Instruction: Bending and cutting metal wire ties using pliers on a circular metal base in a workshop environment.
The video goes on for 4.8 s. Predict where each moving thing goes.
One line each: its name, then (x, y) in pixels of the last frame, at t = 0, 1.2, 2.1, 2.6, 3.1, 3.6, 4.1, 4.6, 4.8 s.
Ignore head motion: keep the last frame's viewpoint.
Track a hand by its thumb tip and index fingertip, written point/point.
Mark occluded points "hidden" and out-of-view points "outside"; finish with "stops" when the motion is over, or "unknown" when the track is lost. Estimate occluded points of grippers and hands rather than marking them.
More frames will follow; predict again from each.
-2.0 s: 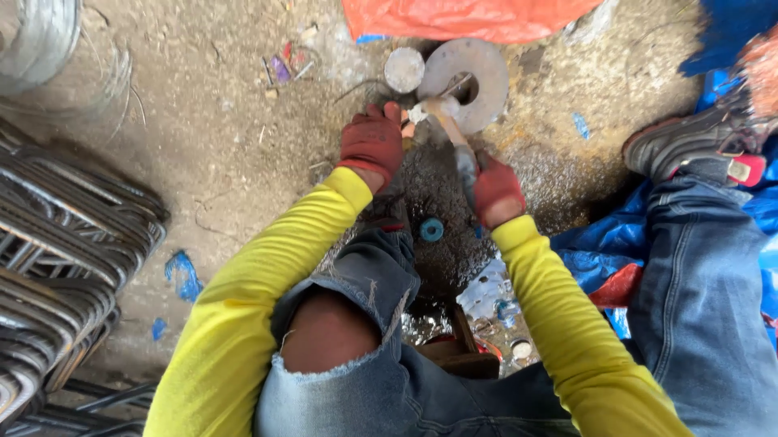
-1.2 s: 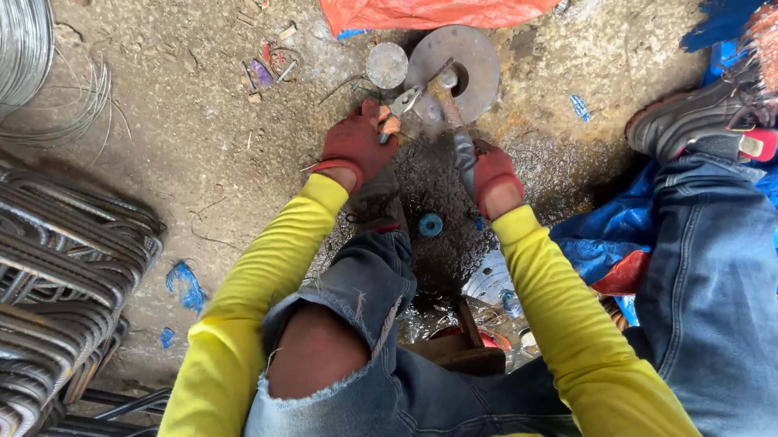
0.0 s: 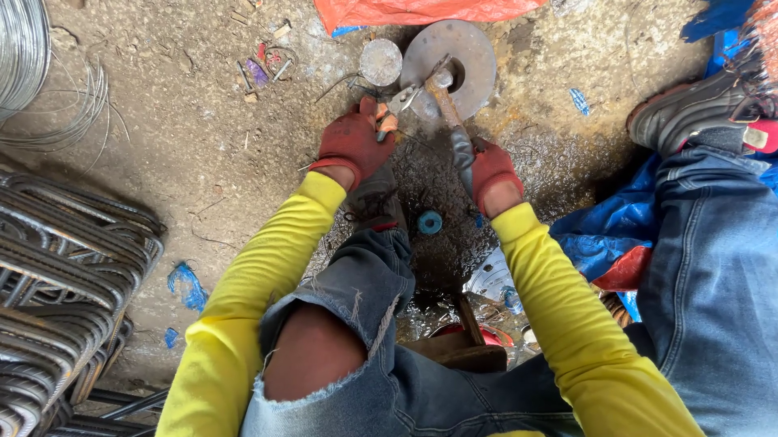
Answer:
left hand: (391, 133)/(368, 97) (390, 131)/(368, 99) (398, 134)/(372, 113) (394, 137)/(368, 112) (392, 132)/(365, 100) stops

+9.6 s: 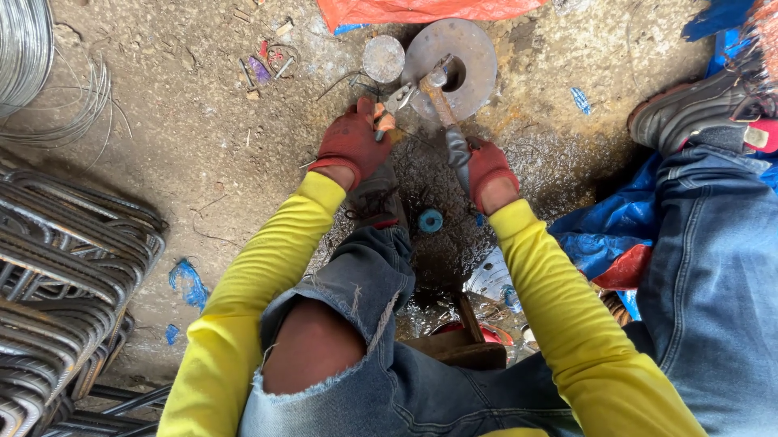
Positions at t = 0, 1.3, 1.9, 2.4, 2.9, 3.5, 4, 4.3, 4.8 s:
orange-handled pliers: (388, 108) (392, 108) (390, 106) (392, 105) (399, 107) (398, 106) (381, 118) (399, 150) (397, 146)
left hand: (389, 131)/(369, 102) (382, 134)/(366, 97) (394, 131)/(372, 113) (393, 131)/(371, 104) (393, 136)/(372, 96) (388, 130)/(372, 100) (392, 144)/(374, 125) (391, 169)/(380, 149) (386, 167)/(378, 145)
right hand: (456, 141)/(459, 149) (452, 150)/(458, 153) (497, 129)/(498, 141) (524, 137)/(518, 150) (507, 108)/(506, 125) (464, 154)/(463, 154) (453, 139)/(457, 149) (458, 149)/(459, 163) (457, 142)/(454, 152)

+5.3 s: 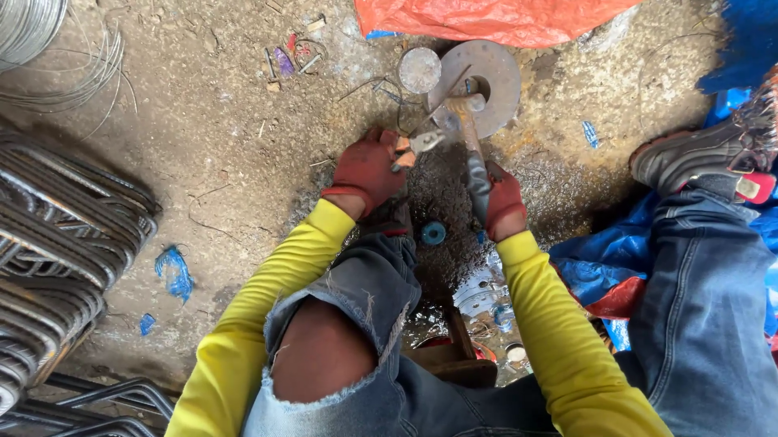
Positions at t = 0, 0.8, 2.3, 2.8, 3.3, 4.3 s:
orange-handled pliers: (411, 147) (405, 140) (398, 145) (397, 128) (395, 122) (394, 120)
hammer with taped handle: (474, 152) (468, 140) (501, 134) (469, 122) (482, 126) (474, 118)
thin metal rod: (433, 112) (428, 109) (425, 88) (417, 85) (423, 83) (421, 77)
left hand: (398, 169)/(394, 144) (395, 160)/(390, 130) (405, 161)/(397, 155) (411, 146)/(395, 158) stops
right hand: (474, 165)/(470, 175) (470, 151)/(470, 156) (494, 155)/(481, 163) (469, 135)/(466, 151) (466, 140)/(465, 147) (469, 133)/(464, 153)

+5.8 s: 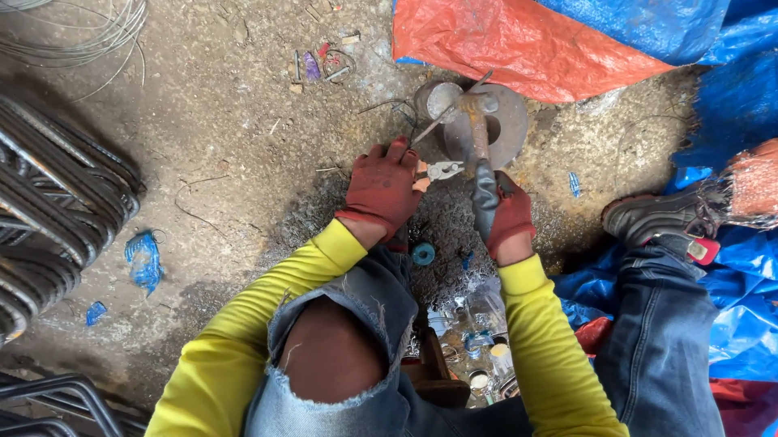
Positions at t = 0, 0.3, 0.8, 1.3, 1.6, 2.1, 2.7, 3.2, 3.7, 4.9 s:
orange-handled pliers: (429, 172) (431, 172) (433, 176) (421, 180) (422, 191) (429, 193) (425, 173) (425, 181) (425, 180) (429, 144)
hammer with taped handle: (481, 153) (472, 157) (498, 159) (488, 182) (487, 185) (482, 188) (484, 178) (488, 180) (485, 182) (483, 185)
thin metal rod: (444, 117) (446, 119) (453, 118) (454, 139) (451, 148) (454, 151) (454, 145) (451, 146) (450, 146) (457, 142)
left hand: (421, 186)/(411, 158) (433, 181)/(418, 170) (431, 186)/(420, 170) (405, 174)/(410, 160) (405, 187)/(415, 170) (415, 193)/(417, 181) (414, 184)/(413, 165) (410, 188)/(411, 170) (409, 189)/(413, 167) (428, 160)/(416, 131)
right hand: (496, 171)/(482, 180) (463, 174)/(463, 186) (496, 173)/(484, 184) (480, 188)/(470, 201) (484, 198)/(478, 211) (481, 201)/(475, 211) (475, 198)/(476, 199) (478, 202)/(483, 199) (469, 201)/(475, 196) (476, 208)/(477, 205)

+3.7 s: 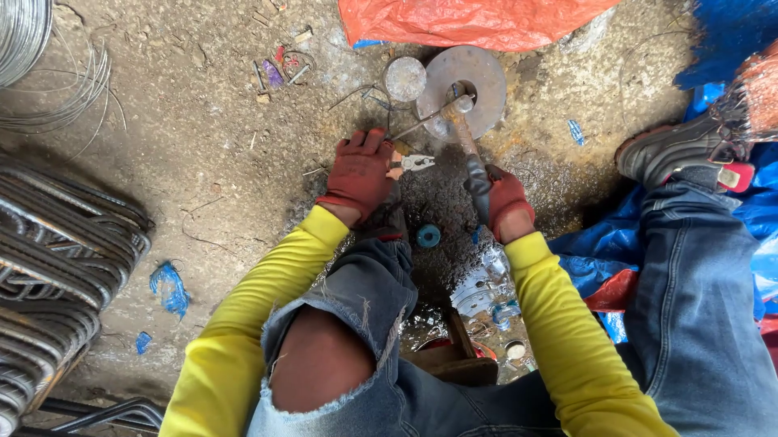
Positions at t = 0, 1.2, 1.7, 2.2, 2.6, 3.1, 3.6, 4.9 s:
orange-handled pliers: (402, 163) (399, 125) (403, 125) (409, 136) (407, 136) (388, 136) stops
left hand: (389, 175)/(387, 152) (400, 142)/(384, 114) (403, 140)/(388, 118) (407, 150)/(389, 122) (409, 143)/(390, 133) (388, 152)/(374, 134) stops
right hand: (457, 174)/(465, 167) (467, 180)/(469, 176) (469, 180)/(470, 176) (471, 178)/(468, 181) (471, 167)/(472, 180) (470, 168)/(466, 179) (466, 163)/(465, 173) (476, 155)/(466, 160)

